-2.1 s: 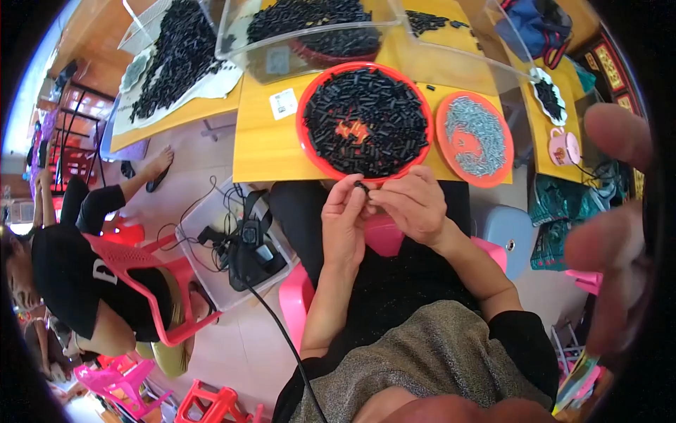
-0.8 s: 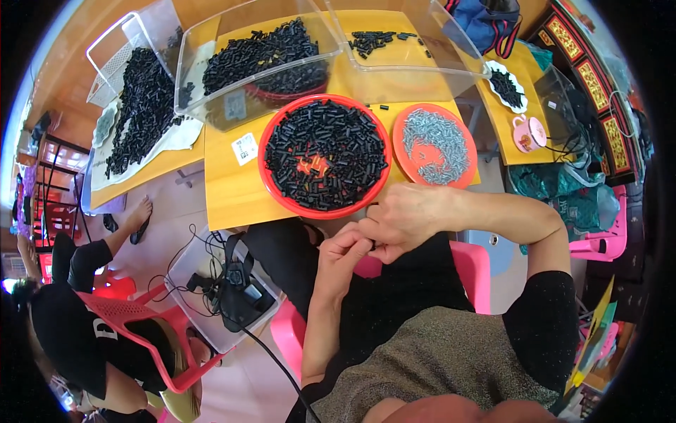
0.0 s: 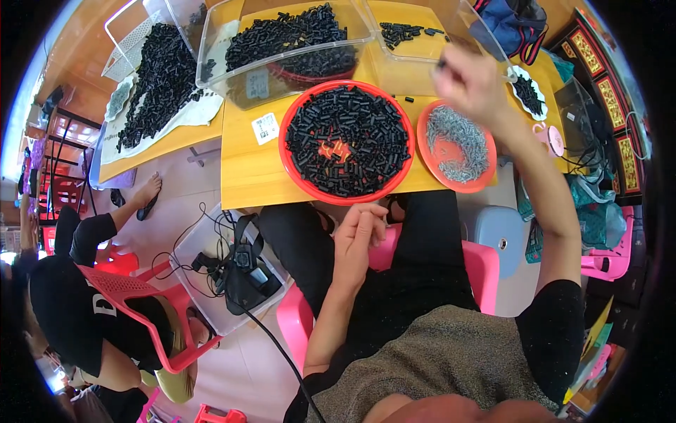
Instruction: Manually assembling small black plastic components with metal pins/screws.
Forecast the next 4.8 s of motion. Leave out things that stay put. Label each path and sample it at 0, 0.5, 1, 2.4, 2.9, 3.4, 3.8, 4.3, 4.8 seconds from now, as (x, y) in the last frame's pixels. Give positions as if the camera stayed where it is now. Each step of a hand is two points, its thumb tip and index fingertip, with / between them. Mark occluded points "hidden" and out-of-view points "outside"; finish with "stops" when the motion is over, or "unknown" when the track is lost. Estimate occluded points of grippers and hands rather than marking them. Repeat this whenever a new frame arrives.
small black plastic component: hidden hidden hidden (353, 205) hidden hidden hidden (399, 191) (370, 200)
small silver metal pin: hidden hidden hidden (443, 142) (440, 171) (441, 179) (426, 186) (403, 195) (377, 205)
left hand: (365, 210)/(384, 212) (347, 206)/(355, 203) (321, 205)/(319, 190) (346, 208)/(352, 193) (417, 188)/(419, 179) (435, 184)/(438, 177) (424, 175)/(426, 175) (394, 182)/(401, 178) (358, 196)/(365, 184)
right hand: (429, 78)/(448, 75) (334, 144)/(337, 138) (325, 159)/(334, 152) (447, 145)/(441, 135) (447, 170)/(445, 155) (447, 181)/(451, 165) (452, 181)/(454, 176) (416, 186)/(415, 179) (386, 208)/(389, 201)

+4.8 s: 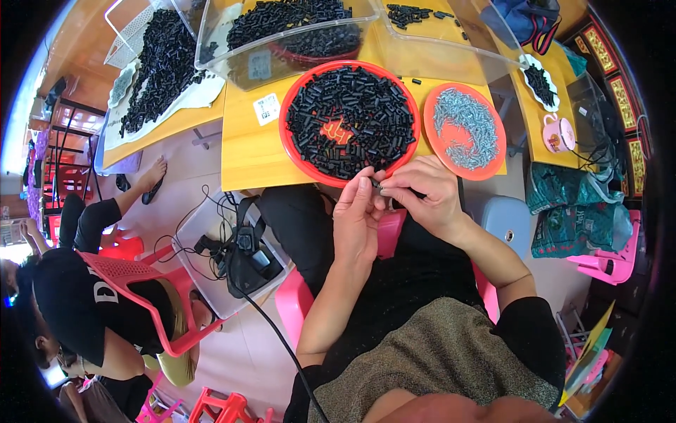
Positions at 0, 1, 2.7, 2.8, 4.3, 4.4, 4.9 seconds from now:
small black plastic component: (374, 183) (346, 191) (348, 193) (348, 192) (341, 193) (339, 193) (336, 198)
left hand: (362, 178)/(369, 166) (335, 189)/(341, 172) (337, 191)/(342, 175) (337, 190)/(342, 175) (329, 194)/(335, 179) (328, 195)/(333, 179) (331, 201)/(329, 188)
right hand: (390, 191)/(393, 184) (367, 129)/(361, 122) (331, 122)/(332, 123) (332, 123)/(332, 125) (357, 199)/(359, 194) (356, 201)/(366, 194) (356, 200)/(375, 196)

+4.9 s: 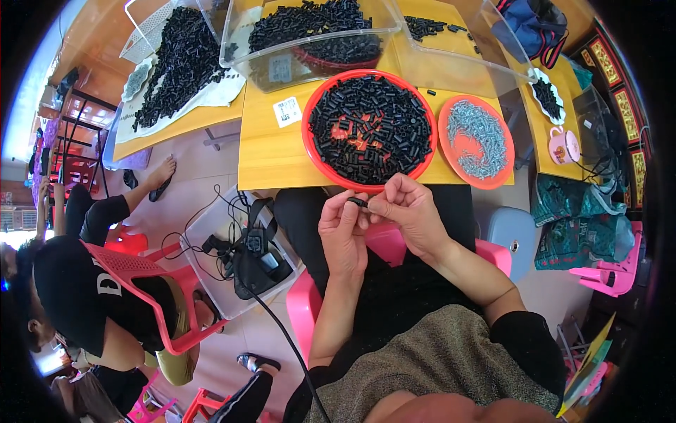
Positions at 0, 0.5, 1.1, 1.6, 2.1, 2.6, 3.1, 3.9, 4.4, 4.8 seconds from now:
small black plastic component: (355, 201) (360, 208) (359, 207) (364, 205) (397, 222) hidden hidden (404, 161) hidden hidden
left hand: (350, 204)/(348, 192) (356, 211)/(351, 199) (358, 210)/(354, 198) (365, 208)/(360, 184) (395, 222)/(389, 190) (404, 228)/(397, 192) (394, 222)/(393, 192) (395, 212)/(385, 183) (387, 207)/(372, 178) (382, 204)/(371, 178)
right hand: (374, 204)/(392, 200) (377, 209)/(406, 209) (376, 208)/(403, 204) (378, 229)/(376, 196) (401, 237)/(412, 213) (397, 240)/(407, 214) (401, 231)/(407, 209) (412, 156)/(422, 146) (344, 146)/(336, 138) (368, 117)/(364, 113)

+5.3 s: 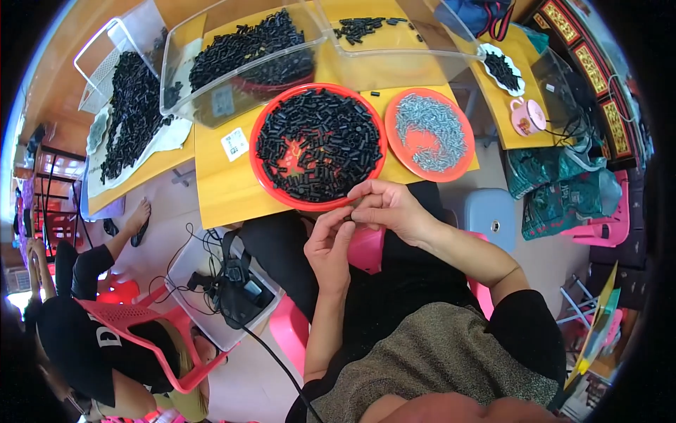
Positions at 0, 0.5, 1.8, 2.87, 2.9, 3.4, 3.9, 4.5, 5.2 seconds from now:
small black plastic component: (350, 215) (331, 217) (329, 216) (321, 215) (321, 215) (320, 216) (344, 226) (344, 227) hidden
left hand: (349, 223)/(345, 209) (324, 219)/(329, 204) (327, 222)/(323, 207) (312, 218)/(308, 193) (312, 219)/(308, 193) (314, 220)/(309, 195) (339, 227)/(339, 202) (338, 229)/(339, 201) unknown
right hand: (357, 214)/(350, 201) (429, 135)/(428, 131) (348, 217)/(341, 202) (312, 124)/(311, 120) (312, 125)/(311, 120) (292, 158)/(290, 158) (316, 176)/(313, 169) (323, 168)/(320, 164) (352, 151)/(343, 142)

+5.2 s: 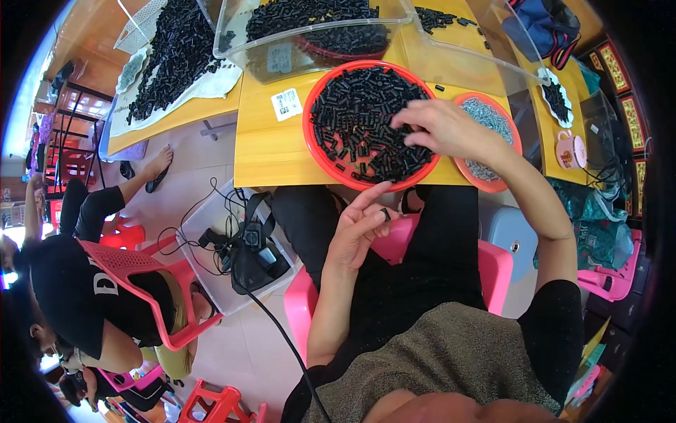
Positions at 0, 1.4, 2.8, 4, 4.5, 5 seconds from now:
small black plastic component: hidden (370, 213) (339, 197) (355, 209) stops
small black plastic mating piece: hidden hidden (350, 202) (363, 211) stops
right hand: (410, 138)/(402, 127) (343, 160)/(348, 157) (362, 205)/(361, 180) (373, 212)/(379, 178) (373, 216)/(377, 178) (375, 215)/(385, 183)

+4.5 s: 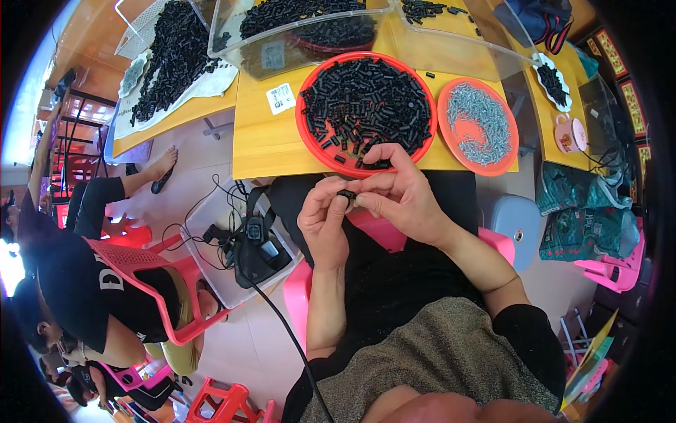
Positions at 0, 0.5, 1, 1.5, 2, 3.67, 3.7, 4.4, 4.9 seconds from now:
small black plastic component: (345, 194) (344, 191) (348, 188) (349, 189) (351, 187) (384, 204) (385, 204) (407, 219) (401, 216)
left hand: (343, 196)/(340, 184) (341, 196)/(339, 182) (341, 194)/(341, 178) (345, 192)/(343, 178) (342, 190)/(347, 179) (379, 201)/(374, 181) (382, 202)/(377, 181) (403, 213)/(414, 208) (398, 215)/(402, 200)
right hand: (364, 200)/(367, 162) (366, 199)/(375, 167) (367, 195)/(375, 166) (367, 196)/(374, 168) (371, 198)/(370, 182) (388, 216)/(384, 190) (390, 218)/(385, 192) (412, 225)/(424, 200) (407, 223)/(412, 200)

